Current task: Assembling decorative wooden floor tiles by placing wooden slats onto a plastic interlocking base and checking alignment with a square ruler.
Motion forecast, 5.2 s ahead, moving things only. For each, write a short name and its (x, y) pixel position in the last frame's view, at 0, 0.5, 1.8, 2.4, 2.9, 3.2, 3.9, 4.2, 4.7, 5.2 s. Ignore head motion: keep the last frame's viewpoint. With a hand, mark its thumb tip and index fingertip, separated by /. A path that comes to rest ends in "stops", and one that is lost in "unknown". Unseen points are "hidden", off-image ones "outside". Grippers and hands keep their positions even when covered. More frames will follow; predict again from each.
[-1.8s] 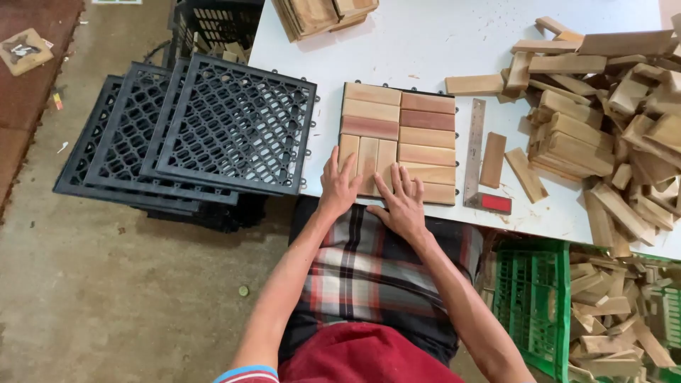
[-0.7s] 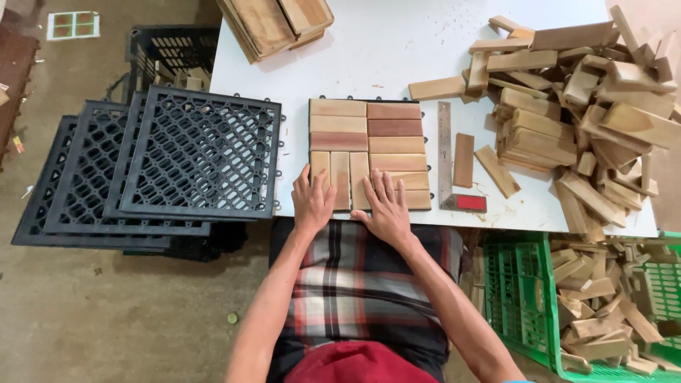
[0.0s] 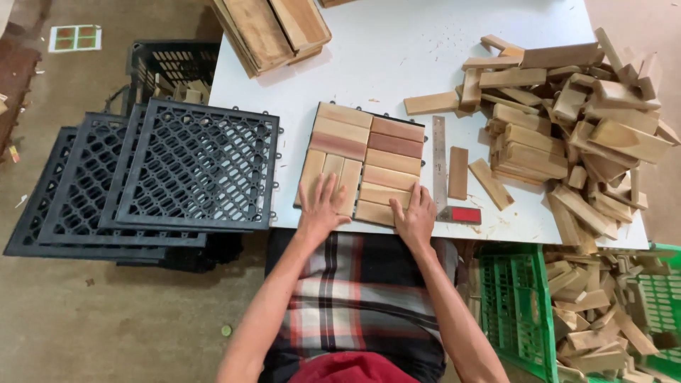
wooden deck tile on black plastic base: (362, 165) (350, 162) (357, 158) (358, 159) (356, 161) (356, 161) (351, 170) stops
left hand: (351, 221)/(346, 188) (351, 195)/(327, 170) (366, 204)/(353, 179) (368, 206)/(352, 178) (360, 199)/(340, 172) (369, 213)/(343, 179) (359, 208)/(335, 177) (352, 215)/(340, 192) (362, 214)/(339, 185) (357, 216)/(345, 184)
right hand: (390, 200)/(416, 181) (343, 232)/(360, 208) (370, 213)/(403, 198) (363, 219)/(399, 200) (361, 232)/(373, 214) (412, 180)/(429, 167) (386, 228)/(416, 198) (384, 233)/(415, 197) (385, 234)/(415, 197) (370, 222)/(401, 186)

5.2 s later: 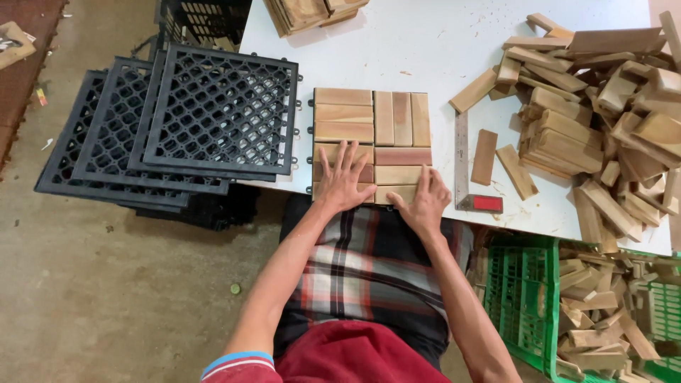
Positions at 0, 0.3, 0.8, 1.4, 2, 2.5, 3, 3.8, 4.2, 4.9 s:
pale wooden slat: (402, 195) (402, 195) (402, 195) (402, 195) (402, 195) (403, 196) (402, 198) (387, 207) (379, 215) (253, 97)
left hand: (377, 189)/(367, 156) (368, 173)/(366, 151) (359, 166)/(354, 145) (358, 166)/(351, 147) (363, 199)/(340, 157) (363, 201)/(341, 157) (363, 199)/(342, 156) (390, 198)/(397, 213) (375, 201)/(381, 209) (293, 148)/(294, 145)
right hand: (388, 198)/(424, 164) (371, 168)/(376, 150) (375, 163)/(379, 146) (374, 166)/(382, 148) (366, 205)/(376, 174) (380, 211)/(385, 184) (380, 215)/(389, 185) (397, 202)/(408, 183) (398, 204)/(405, 188) (272, 97)/(274, 101)

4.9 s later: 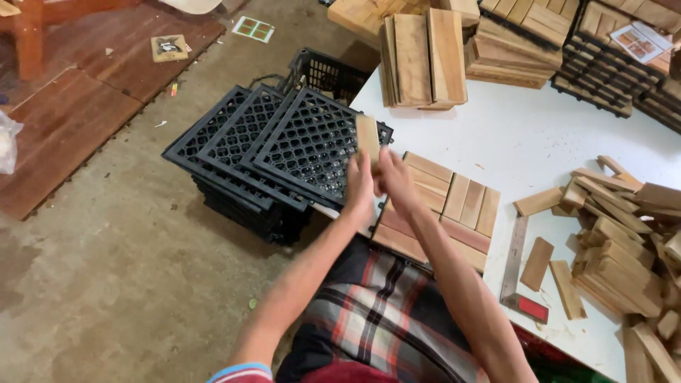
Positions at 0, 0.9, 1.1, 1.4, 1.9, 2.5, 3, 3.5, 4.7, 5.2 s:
tan wooden slat: hidden (612, 289) (612, 289) (619, 284) (561, 274) (492, 315) (476, 283) (471, 272) (475, 264) (484, 266)
left hand: (378, 193)/(375, 191) (475, 298)/(485, 275) (494, 298)/(496, 275) (537, 292)/(535, 271) (562, 267)/(541, 258) (495, 277)/(493, 297) (452, 253)/(446, 248) (433, 257)/(434, 254) (421, 258)/(421, 225) (418, 259)/(418, 227)
right hand: (383, 149)/(377, 152) (588, 295)/(628, 302) (623, 281)/(658, 304) (617, 283)/(649, 299) (580, 300)/(575, 298) (507, 271)/(505, 253) (484, 281)/(489, 277) (472, 279)/(485, 277) (441, 271)/(468, 256) (447, 271)/(473, 254)

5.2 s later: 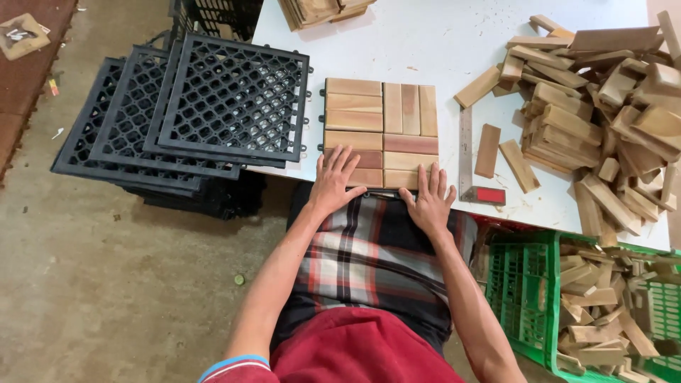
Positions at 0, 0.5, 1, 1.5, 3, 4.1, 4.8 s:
tan wooden slat: (411, 180) (413, 179) (346, 173) stops
left hand: (367, 190)/(359, 158) (355, 193)/(336, 150) (351, 189)/(335, 146) (340, 156)/(321, 129) (371, 183)/(335, 136) (361, 179)/(331, 141) (350, 169)/(330, 145)
right hand: (400, 192)/(420, 166) (399, 194)/(422, 165) (395, 197)/(419, 170) (384, 215)/(406, 188) (435, 174)/(460, 162) (425, 196)/(453, 178) (425, 199)/(452, 180)

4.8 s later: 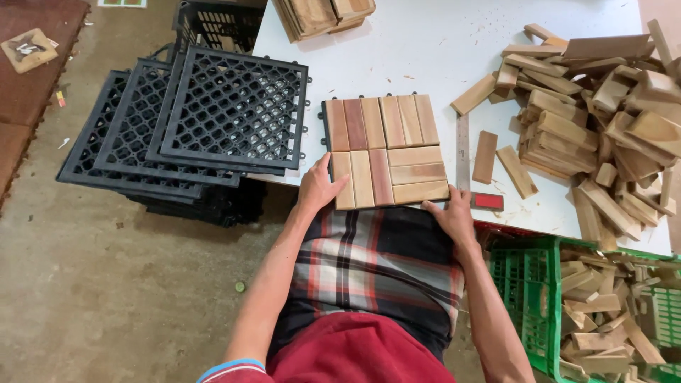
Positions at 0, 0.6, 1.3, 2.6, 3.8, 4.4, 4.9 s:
brown wooden slat: (337, 126) (337, 126) (337, 126) (337, 126) (368, 190) (365, 192) (384, 186)
dark reddish wooden slat: (355, 124) (355, 124) (355, 124) (355, 124) (355, 124) (355, 124) (361, 173)
left hand: (348, 177)/(328, 153) (334, 154)/(329, 143) (337, 156)/(327, 139) (336, 162)/(322, 148) (351, 187)/(334, 165) (347, 177)/(341, 167) (338, 168)/(337, 159)
right hand: (422, 206)/(449, 187) (366, 153)/(384, 137) (383, 183)/(408, 159) (390, 237)/(425, 193) (369, 196)/(381, 186) (361, 211)/(366, 183) (374, 191)/(387, 186)

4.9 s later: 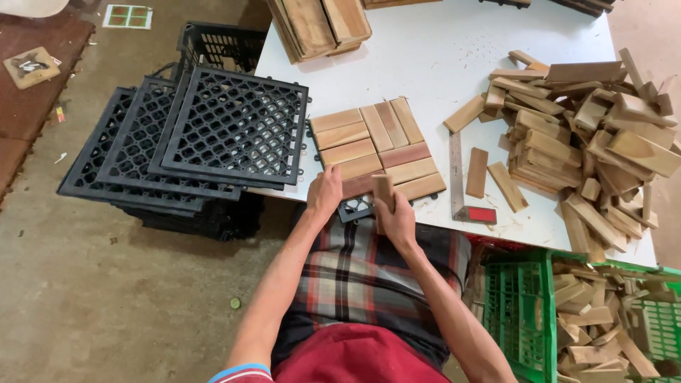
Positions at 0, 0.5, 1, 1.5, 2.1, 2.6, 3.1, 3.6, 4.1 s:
brown wooden slat: (383, 198) (371, 198) (369, 192) (371, 188) (382, 179) (375, 177) stops
golden wooden slat: (356, 167) (356, 167) (362, 167) (347, 182) (350, 201) (347, 198) (341, 186) stops
left hand: (337, 181)/(337, 172) (349, 180)/(338, 168) (361, 177)/(348, 175) (346, 190)/(346, 193) (343, 202)/(335, 204) (358, 205)/(337, 183) (359, 225)/(345, 178) stops
right hand: (373, 202)/(385, 198) (370, 188)/(372, 196) (375, 182)/(373, 183) (365, 178)/(372, 180) (380, 176)/(385, 159) (362, 187)/(380, 167) (356, 196)/(367, 174) (361, 186)/(375, 164) (382, 185)/(388, 178)

